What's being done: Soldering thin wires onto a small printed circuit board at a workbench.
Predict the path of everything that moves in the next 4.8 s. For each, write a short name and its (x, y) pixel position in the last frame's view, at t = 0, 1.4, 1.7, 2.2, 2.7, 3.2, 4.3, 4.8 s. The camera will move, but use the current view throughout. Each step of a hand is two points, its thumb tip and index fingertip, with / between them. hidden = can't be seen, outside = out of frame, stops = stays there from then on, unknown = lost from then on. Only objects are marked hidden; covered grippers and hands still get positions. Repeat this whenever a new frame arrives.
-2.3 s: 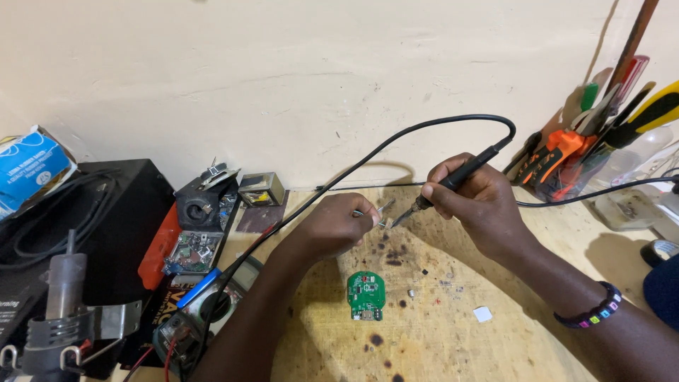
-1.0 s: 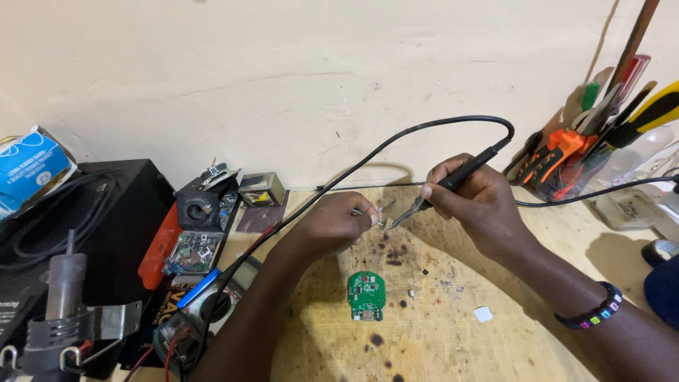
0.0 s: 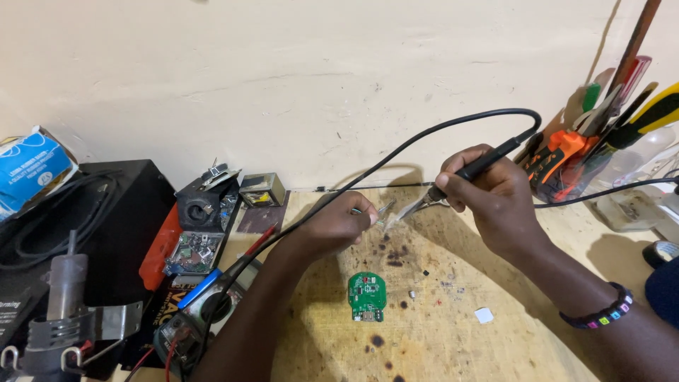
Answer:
black soldering iron: (469, 173) (460, 177) (460, 176) (461, 177) (465, 175) (458, 127) (162, 231) (184, 223)
thin wires: (369, 215) (373, 218) (373, 218) (373, 217) (371, 216) (382, 212) (377, 164) (369, 183)
left hand: (374, 221)/(378, 223) (377, 222)/(383, 224) (376, 223)/(382, 225) (374, 221)/(381, 224) (375, 221)/(379, 224) (382, 212)/(389, 213) (384, 162)/(385, 162) (350, 165)/(351, 165)
right hand: (442, 179)/(450, 173) (431, 187)/(437, 181) (431, 187)/(436, 181) (431, 188)/(436, 182) (439, 183)/(445, 178) (424, 133)/(437, 121) (167, 236)/(161, 225) (316, 161)/(282, 135)

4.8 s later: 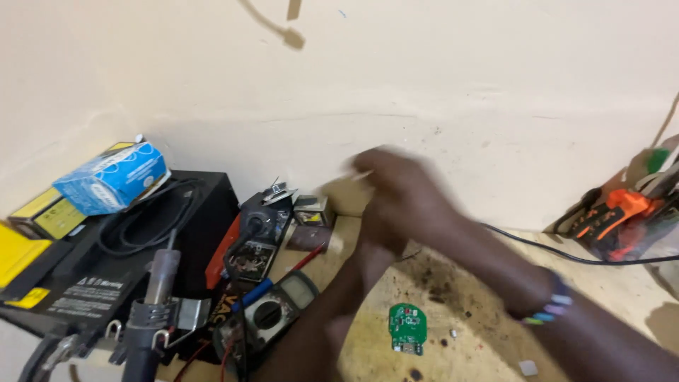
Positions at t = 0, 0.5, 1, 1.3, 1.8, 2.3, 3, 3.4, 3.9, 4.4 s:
thin wires: (421, 214) (412, 230) (414, 232) (414, 232) (413, 226) (416, 224) (412, 231) stops
small silver scissors: (475, 242) (473, 243) (479, 251) (485, 252) (491, 255) (492, 252) (477, 218) (471, 221) (461, 231) (461, 233)
left hand: (405, 196)/(406, 196) (408, 202)/(415, 204) (412, 208)/(417, 210) (413, 210)/(418, 213) (417, 209)/(422, 211) (416, 206)/(419, 210) (421, 199)/(425, 202) (426, 201)/(432, 204) (418, 196)/(420, 198) (428, 201)/(427, 201)
right hand: (378, 189)/(351, 163) (487, 244)/(468, 230) (501, 254)/(482, 237) (500, 258)/(491, 237) (508, 268)/(502, 250) (495, 272)/(494, 261) (467, 236)/(461, 226) (471, 241)/(454, 229) (470, 254)/(448, 230) (471, 253)/(448, 234)

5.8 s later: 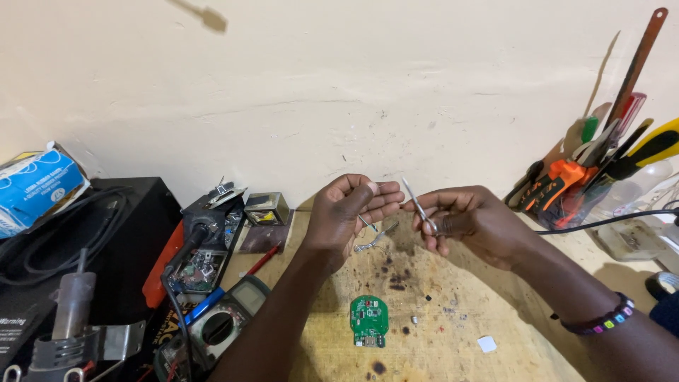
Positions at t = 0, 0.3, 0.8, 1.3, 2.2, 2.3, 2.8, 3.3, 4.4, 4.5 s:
thin wires: (365, 219) (356, 217) (387, 213) (406, 213) (383, 230) (384, 231) (381, 231) (378, 231) (395, 239) (396, 240)
small silver scissors: (420, 210) (445, 212) (442, 222) (446, 225) (454, 229) stops
tiny silver component: (414, 319) (414, 319) (414, 319) (414, 319) (414, 319) (414, 319) (414, 319) (402, 286) (412, 272) (412, 272)
left hand: (375, 186)/(375, 187) (371, 188)/(374, 191) (387, 201)/(393, 202) (398, 206)/(404, 208) (394, 200)/(396, 207) (394, 200)/(396, 208) (390, 201)/(396, 202) (389, 201)/(395, 202) (390, 229)/(399, 232) (394, 232)/(399, 236)
right hand: (428, 230)/(411, 214) (463, 225)/(450, 219) (443, 218)/(435, 213) (418, 214)/(414, 202) (418, 318)/(411, 309) (417, 327)/(413, 313) (415, 304)/(406, 300) (409, 289)/(400, 285) (430, 242)/(423, 233) (428, 253)/(419, 245)

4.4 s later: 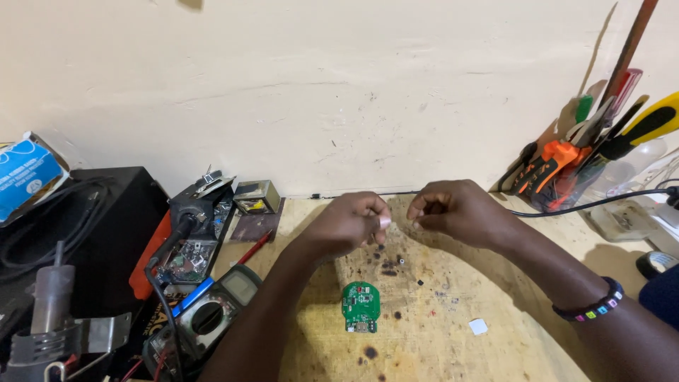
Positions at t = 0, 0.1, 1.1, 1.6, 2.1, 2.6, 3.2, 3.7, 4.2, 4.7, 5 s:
black soldering iron: (180, 231) (180, 231) (180, 231) (180, 231) (180, 231) (180, 231) (168, 214) (220, 164) (276, 164) (276, 166) (278, 160)
thin wires: (386, 226) (387, 227) (387, 229) (392, 235) (378, 257) (378, 267) hidden hidden hidden hidden hidden
left hand: (382, 216)/(391, 220) (385, 219)/(391, 223) (377, 222)/(381, 231) (390, 231)/(392, 232) (387, 253)/(387, 253) (390, 260)/(389, 259) (394, 238)/(393, 236) (391, 238)/(390, 236) (391, 244)/(390, 240) (387, 246)/(388, 240) (386, 248)/(388, 240)
right hand: (422, 228)/(415, 220) (420, 239)/(411, 231) (409, 238)/(405, 231) (404, 234)/(401, 231) (418, 232)/(412, 228) (412, 214)/(407, 209) (192, 241)/(174, 227) (314, 226)/(323, 211) (266, 157)/(269, 163) (264, 178)/(269, 174) (269, 174)/(273, 174)

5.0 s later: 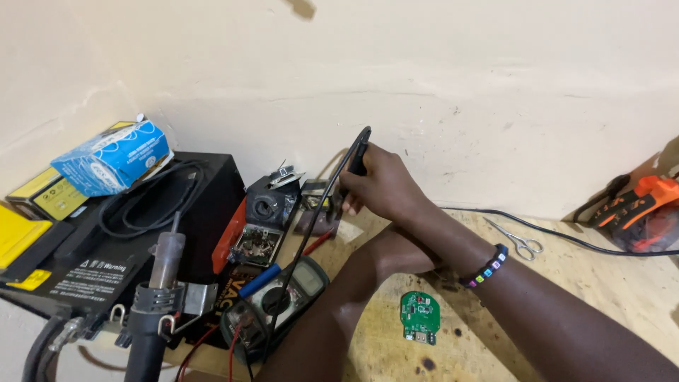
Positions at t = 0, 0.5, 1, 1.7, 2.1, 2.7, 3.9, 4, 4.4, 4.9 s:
black soldering iron: (358, 164) (360, 164) (483, 152) (555, 160) (561, 194) (537, 213) (527, 219) stops
left hand: (448, 263)/(448, 256) (446, 264)/(448, 256) (450, 265)/(445, 268) (450, 264)/(445, 270) (449, 269)/(445, 272) (450, 271)/(443, 277) stops
right hand: (343, 176)/(346, 176) (342, 174)/(348, 173) (476, 126)/(486, 135) (558, 136)/(566, 147) (532, 189)/(551, 185) (515, 211)/(523, 199) (506, 217)/(509, 205) stops

